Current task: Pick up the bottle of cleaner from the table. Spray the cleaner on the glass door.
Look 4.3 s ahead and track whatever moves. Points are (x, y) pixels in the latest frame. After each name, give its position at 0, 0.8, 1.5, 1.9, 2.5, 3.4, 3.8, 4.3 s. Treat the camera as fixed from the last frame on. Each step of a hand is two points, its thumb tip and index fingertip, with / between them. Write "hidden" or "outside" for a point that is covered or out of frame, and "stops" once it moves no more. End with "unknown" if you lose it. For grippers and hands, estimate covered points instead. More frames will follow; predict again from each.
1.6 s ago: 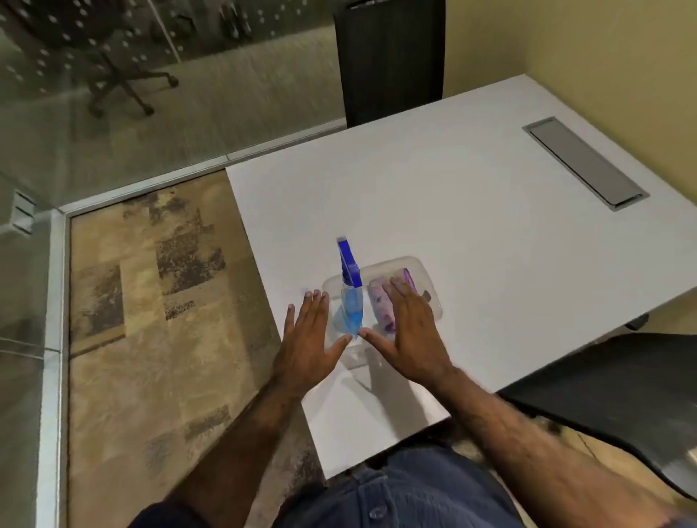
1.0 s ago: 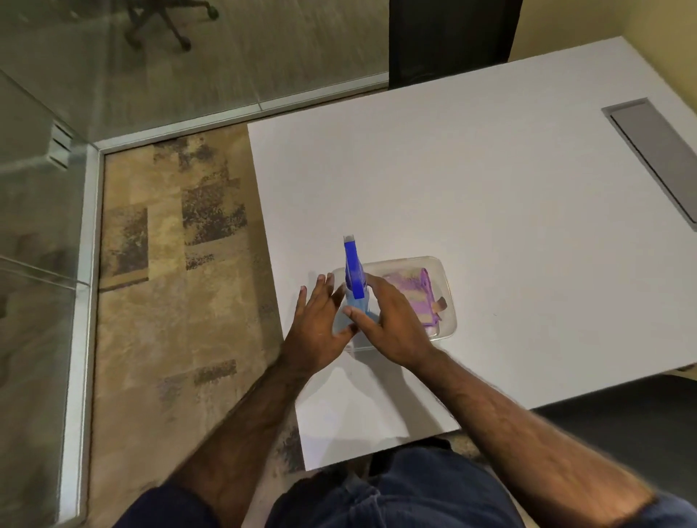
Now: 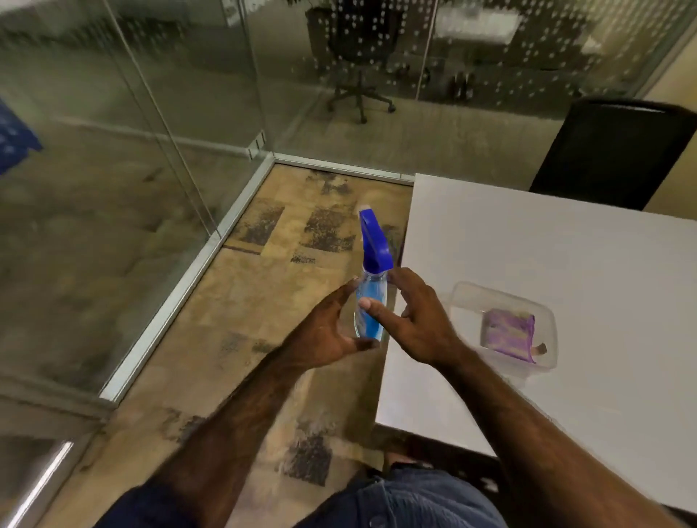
blue spray bottle of cleaner: (372, 287) outside outside hidden hidden hidden hidden hidden
left hand: (378, 344)/(363, 282) (25, 495)/outside unknown
right hand: (363, 295)/(369, 270) outside unknown

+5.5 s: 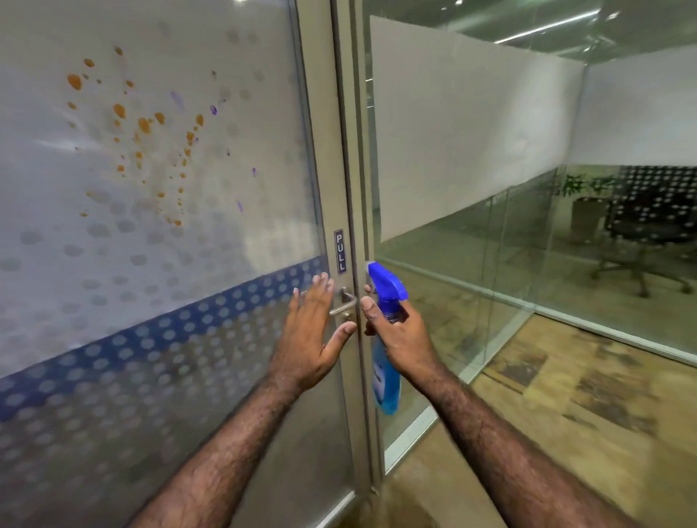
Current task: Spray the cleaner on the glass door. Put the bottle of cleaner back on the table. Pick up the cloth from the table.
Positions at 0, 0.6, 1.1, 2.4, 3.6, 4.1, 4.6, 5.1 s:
blue spray bottle of cleaner: (386, 341) (633, 409) outside outside outside stops
left hand: (354, 324)/(336, 283) (660, 441)/(639, 391) outside outside outside outside outside outside
right hand: (367, 301)/(369, 290) (629, 359)/(623, 343) outside outside outside outside outside outside

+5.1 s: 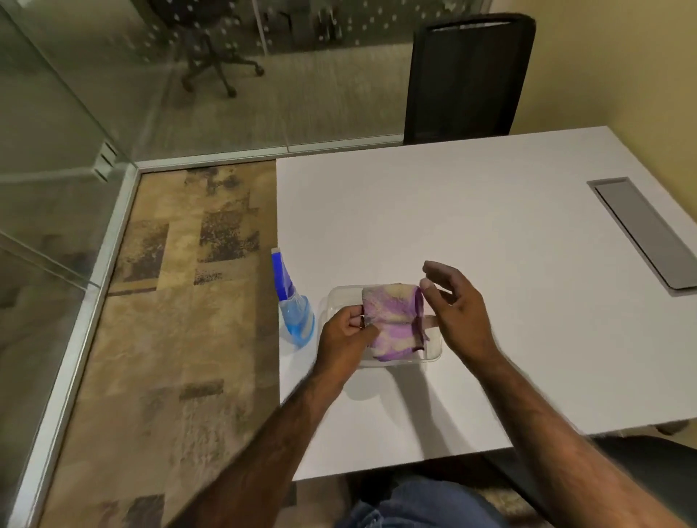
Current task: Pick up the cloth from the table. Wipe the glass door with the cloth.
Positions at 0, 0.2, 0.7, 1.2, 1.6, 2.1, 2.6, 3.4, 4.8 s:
purple and beige cloth: (393, 321) (368, 333) (262, 458) outside outside hidden hidden hidden hidden
left hand: (374, 326)/(370, 310) (346, 348)/(341, 328) (200, 492)/(213, 473) outside outside unknown
right hand: (424, 283)/(424, 267) (392, 300)/(392, 280) (237, 431)/(232, 428) outside outside unknown

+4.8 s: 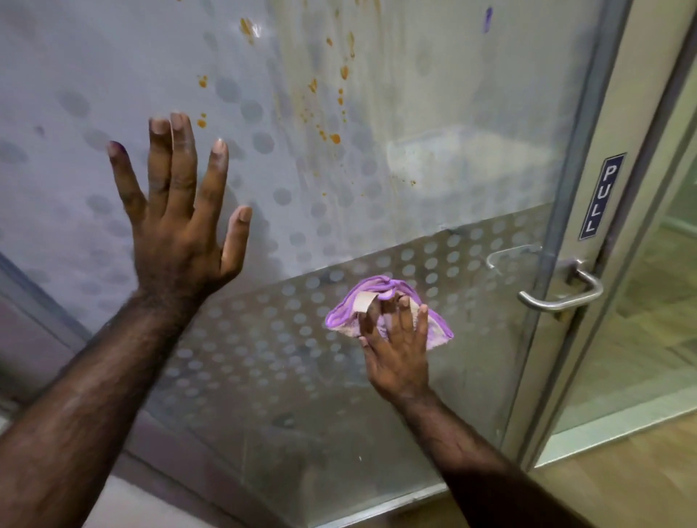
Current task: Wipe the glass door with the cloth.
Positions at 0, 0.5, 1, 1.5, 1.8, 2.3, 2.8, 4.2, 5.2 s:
purple and beige cloth: (389, 312) (390, 293) (430, 167) (443, 131) (434, 25) outside (316, 101) (195, 65) outside
left hand: (232, 202)/(203, 140) (230, 203)/(202, 142) (230, 201)/(204, 138) (126, 131)/(72, 49) (85, 77)/outside (88, 83)/outside (70, 78)/outside (87, 84)/outside (47, 167)/outside
right hand: (366, 331)/(370, 304) (369, 312)/(377, 280) (415, 185)/(437, 141) (434, 154)/(465, 87) (411, 57)/outside (384, 7)/outside (319, 146)/(297, 64) (217, 128)/(164, 54) (220, 10)/outside

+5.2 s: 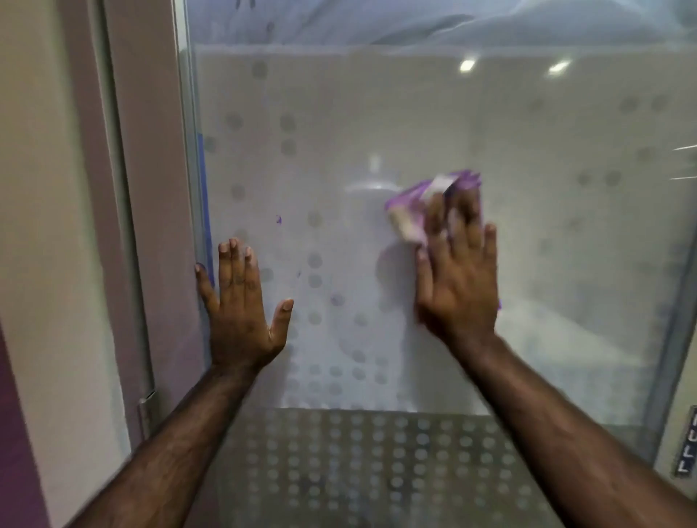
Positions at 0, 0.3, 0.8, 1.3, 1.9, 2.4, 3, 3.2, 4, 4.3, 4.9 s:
purple and beige cloth: (441, 226) (366, 125) (327, 313) (433, 208) (441, 291) (382, 174) (372, 216) (267, 293) (644, 203) (573, 95) (412, 329)
left hand: (285, 292)/(242, 249) (291, 296)/(240, 251) (292, 299)/(234, 248) (302, 197)/(288, 147) (301, 198)/(288, 143) (303, 167)/(294, 105) (295, 152)/(295, 101) (294, 154)/(292, 101) (356, 163)/(337, 109) (355, 165)/(340, 111) (368, 206)/(345, 159)
right hand: (425, 248)/(440, 205) (336, 150)/(350, 102) (330, 338)/(312, 308) (392, 223)/(424, 178) (430, 302)/(453, 263) (345, 200)/(368, 149) (356, 238)/(374, 192) (272, 323)/(264, 278) (619, 204)/(674, 182) (521, 108)/(570, 66) (425, 359)/(418, 316)

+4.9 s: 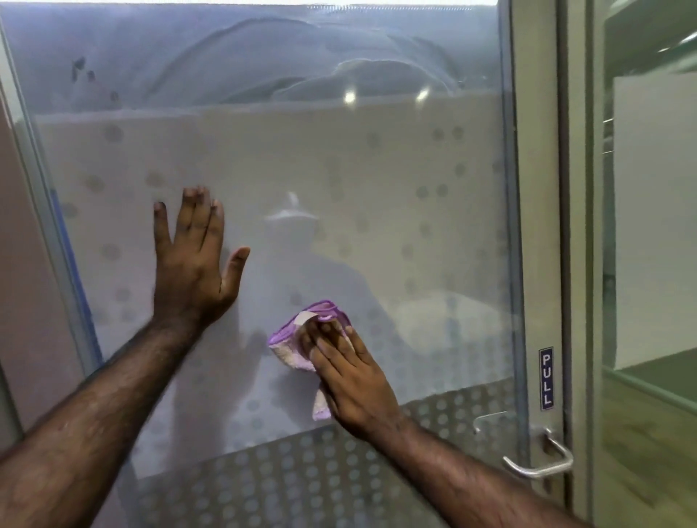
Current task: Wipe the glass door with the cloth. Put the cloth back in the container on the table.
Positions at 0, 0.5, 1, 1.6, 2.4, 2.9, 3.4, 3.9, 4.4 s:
purple and beige cloth: (314, 346) (420, 371) (494, 455) outside hidden hidden hidden hidden hidden
left hand: (242, 246)/(214, 206) (388, 352)/(376, 321) (478, 438)/(487, 464) outside unknown
right hand: (331, 370)/(315, 332) (426, 356)/(423, 330) (516, 428)/(477, 417) outside unknown

